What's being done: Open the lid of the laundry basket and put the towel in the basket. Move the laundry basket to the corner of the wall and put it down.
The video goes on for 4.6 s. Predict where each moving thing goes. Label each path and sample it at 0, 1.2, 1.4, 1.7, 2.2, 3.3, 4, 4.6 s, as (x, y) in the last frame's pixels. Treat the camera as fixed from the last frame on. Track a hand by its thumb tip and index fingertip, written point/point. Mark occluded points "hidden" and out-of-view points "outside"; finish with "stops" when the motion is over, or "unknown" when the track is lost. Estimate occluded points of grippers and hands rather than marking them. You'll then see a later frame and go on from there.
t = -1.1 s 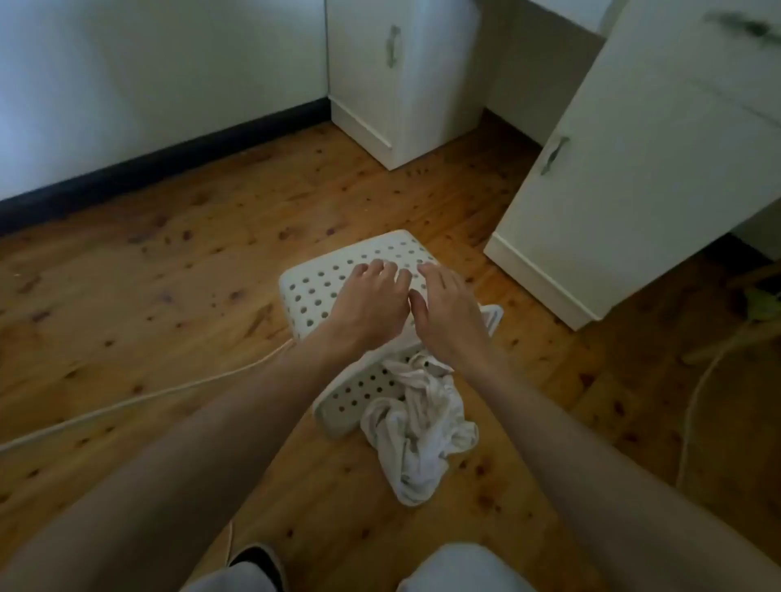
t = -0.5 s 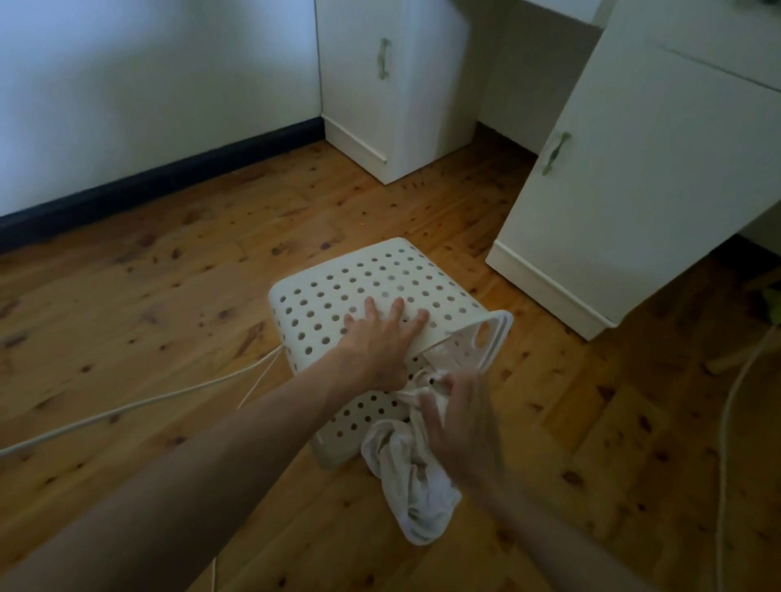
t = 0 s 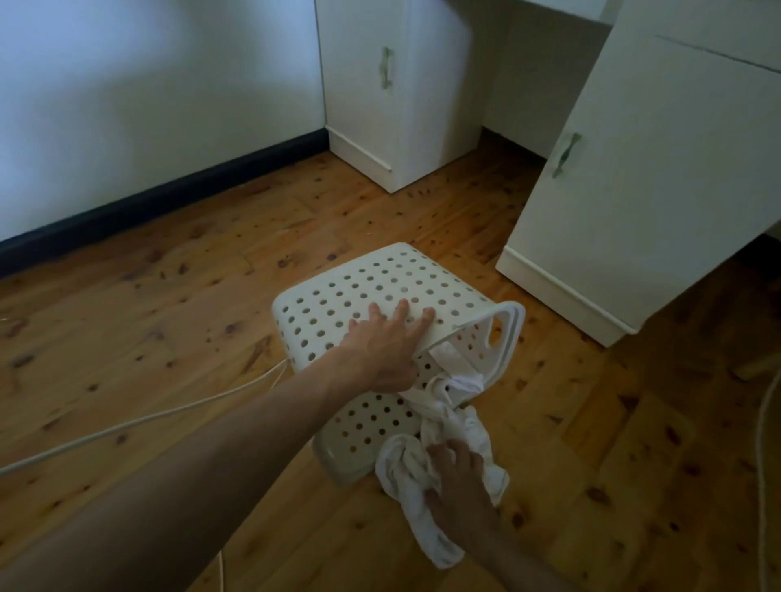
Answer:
white perforated laundry basket: (384, 348) (410, 397) (407, 395) (404, 391) (395, 391) (310, 252) (242, 132) (275, 121)
white towel: (439, 464) (406, 383) (406, 390) (399, 399) (406, 396) (308, 276) (244, 151) (277, 132)
left hand: (414, 366)/(430, 306) (355, 325)/(363, 324) (352, 323)/(362, 323) (350, 320)/(361, 321) (352, 327)/(354, 288) (206, 199)/(233, 171) (126, 96)/(145, 100) (194, 87)/(202, 88)
right hand: (427, 485)/(430, 445) (402, 360)/(407, 347) (401, 376)/(408, 354) (374, 398)/(390, 378) (506, 319)/(533, 283) (427, 217)/(448, 176) (356, 103)/(362, 88) (356, 106)/(374, 100)

